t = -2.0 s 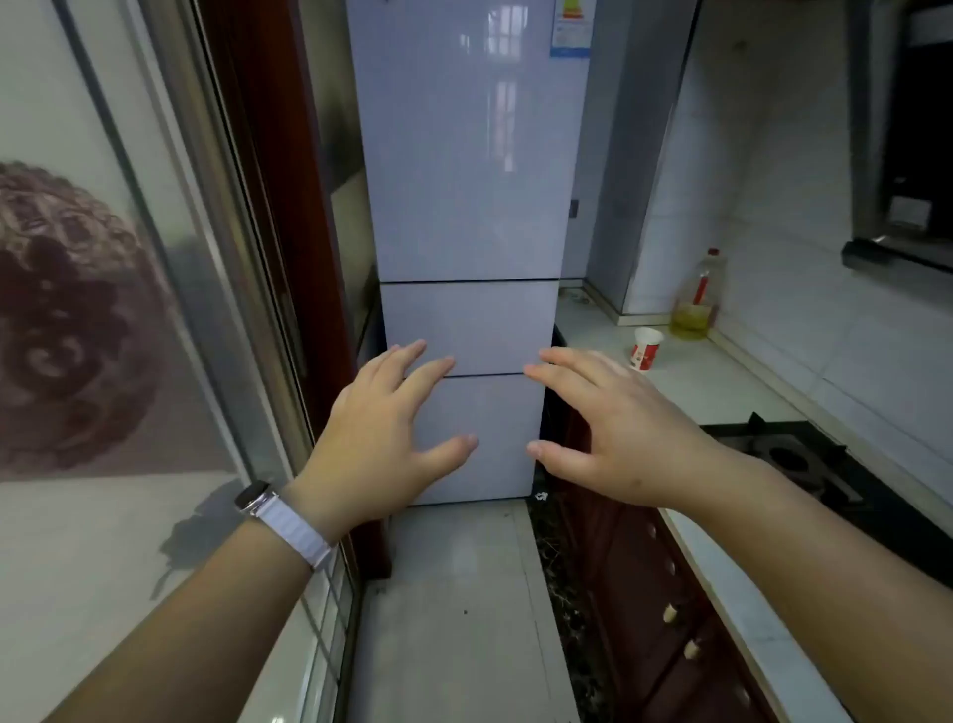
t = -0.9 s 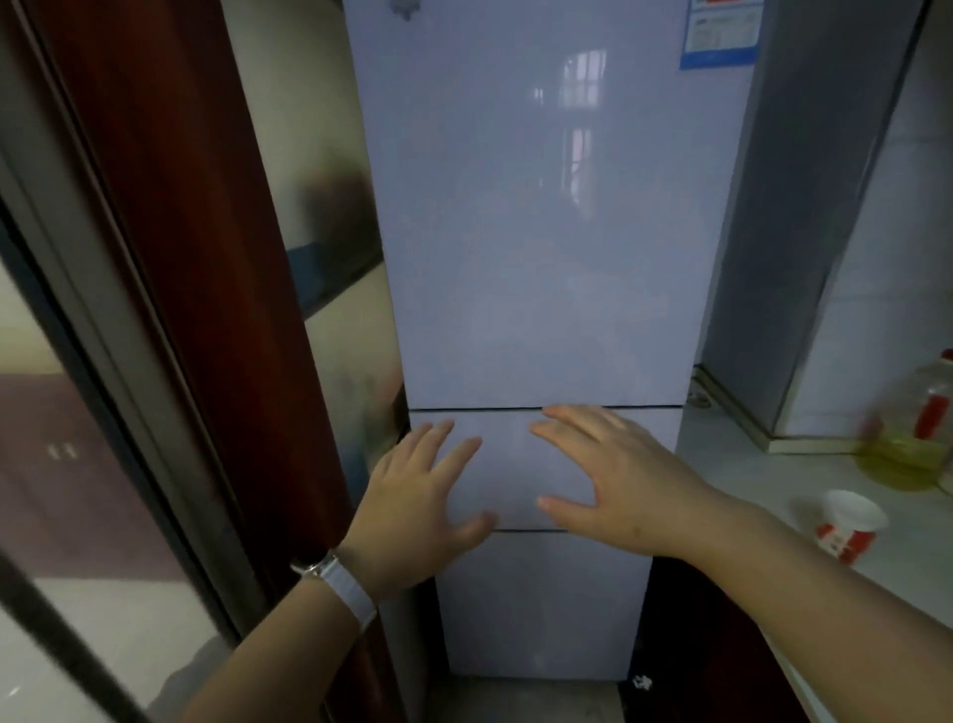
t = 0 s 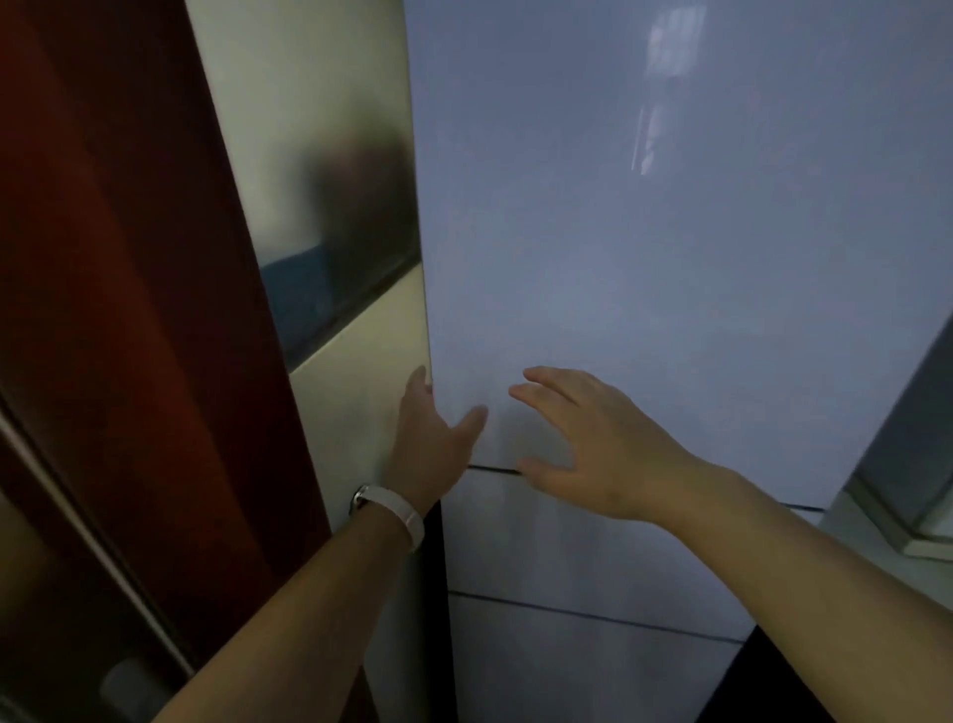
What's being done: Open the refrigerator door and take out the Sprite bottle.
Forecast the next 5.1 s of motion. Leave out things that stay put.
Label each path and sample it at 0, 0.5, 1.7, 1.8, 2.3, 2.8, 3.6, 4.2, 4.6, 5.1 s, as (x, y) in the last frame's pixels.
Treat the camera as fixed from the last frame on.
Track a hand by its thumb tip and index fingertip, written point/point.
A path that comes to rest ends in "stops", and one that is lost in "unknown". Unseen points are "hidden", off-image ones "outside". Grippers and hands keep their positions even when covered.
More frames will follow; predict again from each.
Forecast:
upper refrigerator door: (670, 149) (664, 148) (662, 184) (665, 201) (698, 177) (884, 270) outside outside outside outside
left hand: (482, 408)/(436, 376) (494, 352)/(443, 341) (482, 404)/(439, 388) (476, 415)/(437, 397) (496, 553)/(441, 418) outside/(579, 607) unknown
right hand: (517, 461)/(510, 379) (514, 417)/(504, 347) (468, 483)/(470, 402) (466, 496)/(471, 412) (492, 577)/(500, 453) outside unknown

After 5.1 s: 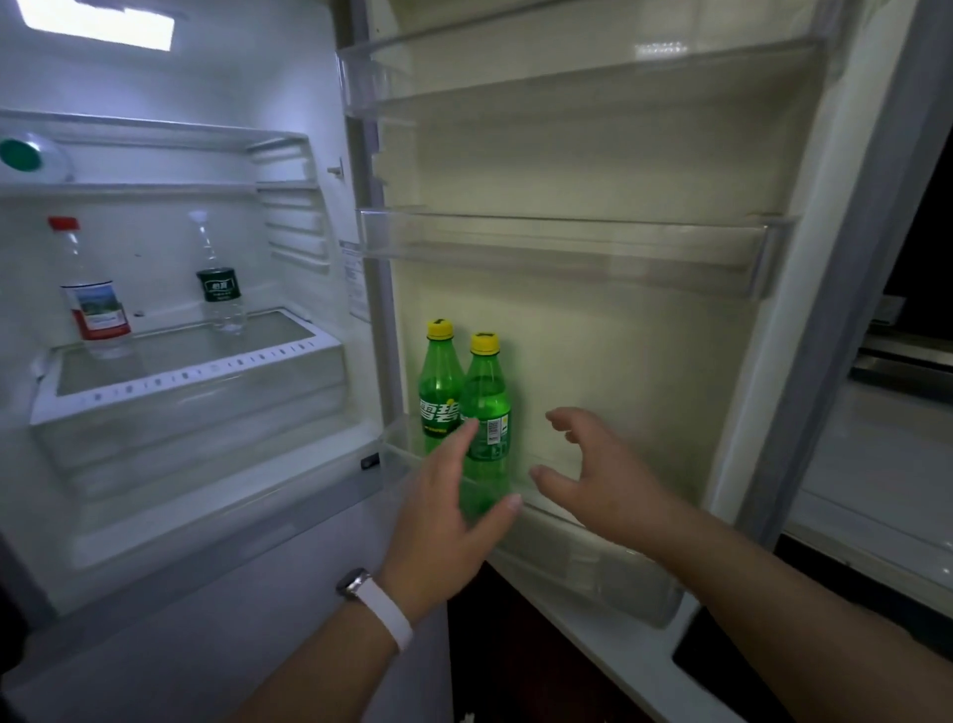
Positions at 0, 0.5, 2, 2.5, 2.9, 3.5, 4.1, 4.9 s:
upper refrigerator door: (581, 261) (581, 261) (581, 261) (581, 261) (581, 261) (586, 268) (632, 289) (544, 329)
green Sprite bottle: (485, 422) (471, 416) outside outside outside outside outside hidden
yellow bottle cap: (484, 343) (463, 340) outside hidden hidden hidden hidden hidden
left hand: (518, 497)/(479, 416) (457, 472)/(439, 422) (724, 626)/(692, 502) (818, 691)/(802, 577) (873, 688)/(823, 577) (933, 663)/(820, 539) outside/(848, 595) outside
right hand: (531, 471)/(545, 413) (450, 451)/(482, 411) (690, 550)/(710, 475) (792, 680)/(781, 552) outside/(891, 452) (847, 523)/(865, 422) (862, 603)/(857, 479) (754, 700)/(763, 530)

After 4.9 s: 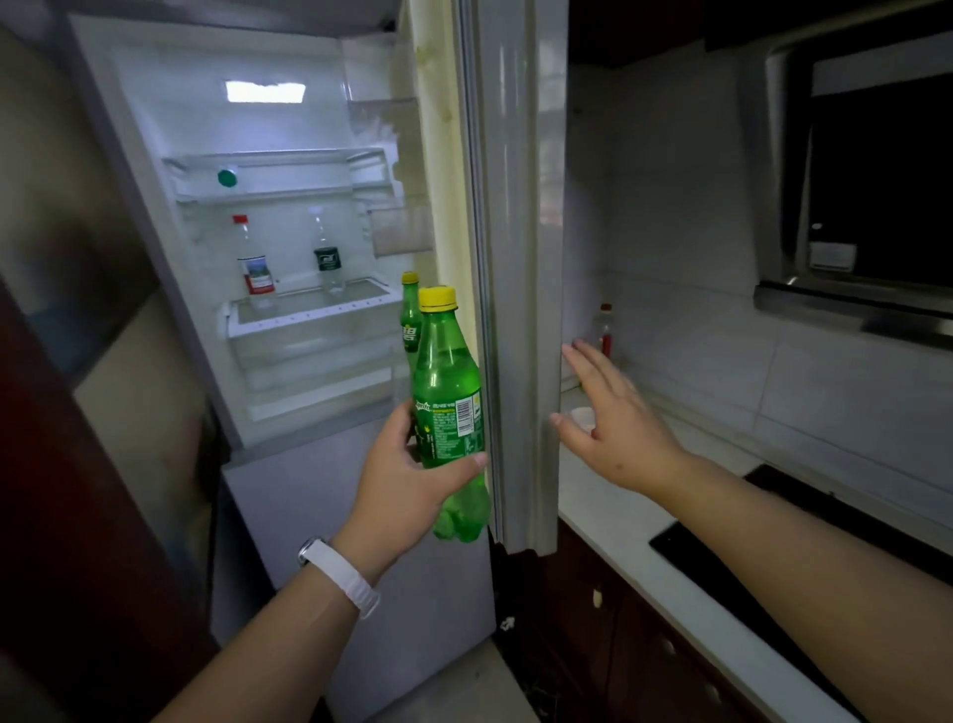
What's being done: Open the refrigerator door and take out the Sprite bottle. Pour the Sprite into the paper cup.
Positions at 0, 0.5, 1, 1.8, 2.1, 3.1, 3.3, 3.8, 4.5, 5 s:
upper refrigerator door: (469, 246) (391, 259) (349, 245) (285, 214) (279, 206) (294, 209) (283, 218) stops
green Sprite bottle: (450, 414) (338, 447) (241, 431) (177, 395) (190, 384) (216, 372) (221, 373) (289, 369) (423, 367) (513, 351)
yellow bottle cap: (438, 298) (316, 336) (195, 327) (125, 308) (144, 306) (178, 305) (188, 304) (266, 301) (410, 311) (501, 304)
left hand: (484, 461)/(456, 404) (377, 493)/(346, 438) (291, 466)/(247, 424) (222, 420)/(180, 387) (229, 409)/(191, 376) (253, 390)/(216, 366) (257, 391)/(224, 367) (316, 392)/(292, 365) (443, 391)/(422, 364) (532, 372)/(512, 347)
right hand: (553, 412)/(567, 339) (403, 425)/(421, 340) (284, 426)/(296, 344) (273, 381)/(260, 325) (277, 374)/(253, 328) (286, 352)/(252, 327) (290, 358)/(254, 324) (345, 364)/(348, 322) (480, 376)/(492, 345) (560, 369)/(573, 347)

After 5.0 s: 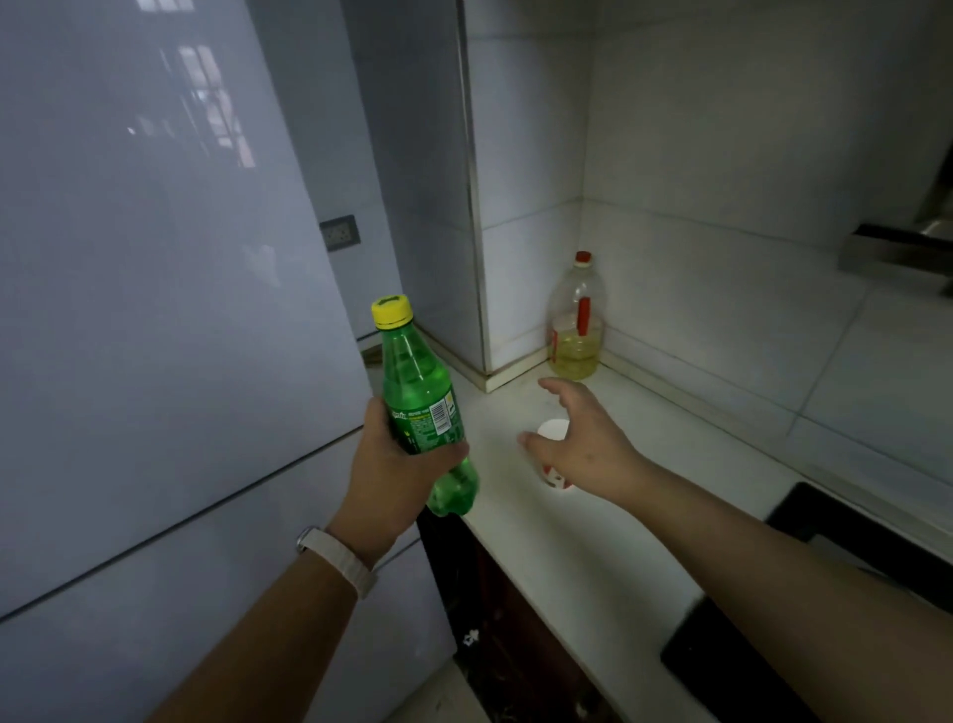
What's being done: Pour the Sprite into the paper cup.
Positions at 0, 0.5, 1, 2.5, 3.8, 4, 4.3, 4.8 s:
green Sprite bottle: (424, 410) (480, 402) (484, 414) (499, 380) outside outside hidden hidden
red and white paper cup: (555, 452) (555, 452) (560, 440) (587, 413) outside hidden hidden hidden
yellow bottle cap: (392, 312) (462, 328) (476, 360) (508, 317) outside hidden hidden hidden
left hand: (464, 449)/(422, 401) (508, 439)/(479, 395) (504, 444)/(482, 405) (515, 420)/(503, 373) outside unknown
right hand: (519, 428)/(541, 372) (567, 441)/(591, 398) (547, 456)/(583, 418) (567, 424)/(620, 379) unknown

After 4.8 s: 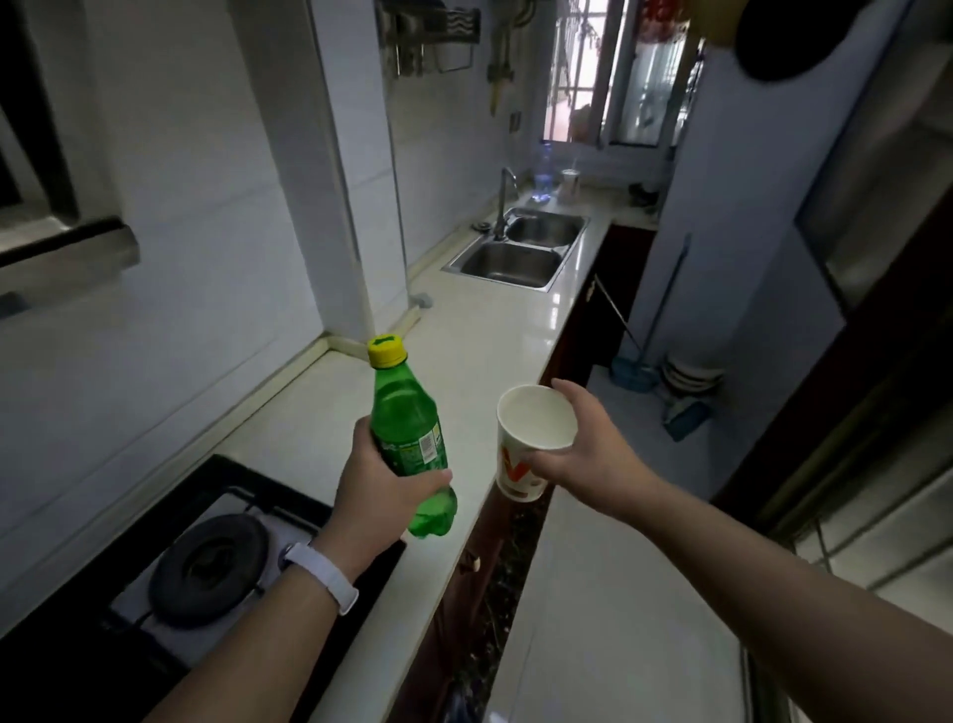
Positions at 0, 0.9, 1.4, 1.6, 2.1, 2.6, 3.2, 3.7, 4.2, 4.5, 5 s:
green Sprite bottle: (410, 438) (560, 303) (547, 275) (525, 272) (489, 252) (460, 272) (457, 302) (444, 323) (452, 326) (454, 319) (458, 283)
red and white paper cup: (533, 438) (650, 310) (628, 282) (599, 275) (545, 256) (496, 277) (473, 311) (462, 335) (465, 337) stops
yellow bottle cap: (386, 350) (544, 244) (524, 222) (499, 226) (464, 212) (426, 240) (419, 278) (408, 305) (418, 310) (420, 299) (422, 249)
left hand: (449, 475)/(405, 422) (588, 327)/(558, 296) (573, 295)/(543, 269) (548, 289)/(521, 265) (512, 266)/(483, 245) (484, 281)/(452, 268) (478, 309)/(452, 298) (467, 328)/(437, 317) (475, 332)/(446, 320) (476, 324)/(446, 313) (479, 292)/(451, 277)
right hand: (519, 453)/(555, 376) (645, 309)/(665, 270) (628, 281)/(634, 248) (598, 274)/(601, 242) (548, 257)/(543, 227) (506, 279)/(484, 253) (486, 310)/(458, 291) (477, 336)/(448, 316) (482, 339)/(453, 318) (484, 318)/(451, 298) (473, 243)/(459, 240)

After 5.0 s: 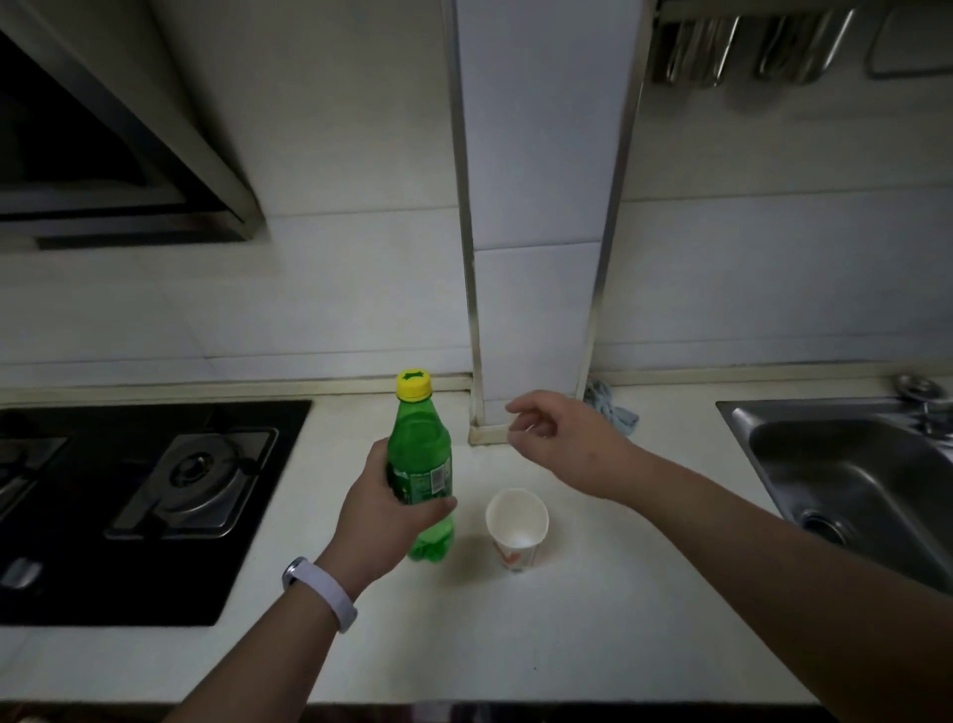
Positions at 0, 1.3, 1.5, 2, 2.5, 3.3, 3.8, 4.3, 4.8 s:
green Sprite bottle: (421, 468) (442, 529) (442, 535) (438, 547) (446, 533) (454, 531) (444, 540) (430, 546) (409, 561)
yellow bottle cap: (414, 385) (467, 441) (458, 451) (454, 477) (466, 452) (477, 451) (461, 462) (448, 468) (428, 488)
left hand: (452, 507)/(419, 452) (468, 569)/(442, 499) (468, 579)/(444, 506) (461, 592)/(441, 517) (470, 573)/(444, 508) (477, 573)/(450, 506) (472, 583)/(448, 515) (458, 590)/(431, 516) (433, 613)/(408, 535)
right hand: (511, 435)/(505, 410) (433, 433)/(495, 458) (420, 452)/(477, 463) (440, 492)/(469, 482) (434, 458)/(473, 460) (447, 454)/(478, 459) (433, 475)/(429, 454) (422, 480)/(442, 455) (387, 497)/(423, 479)

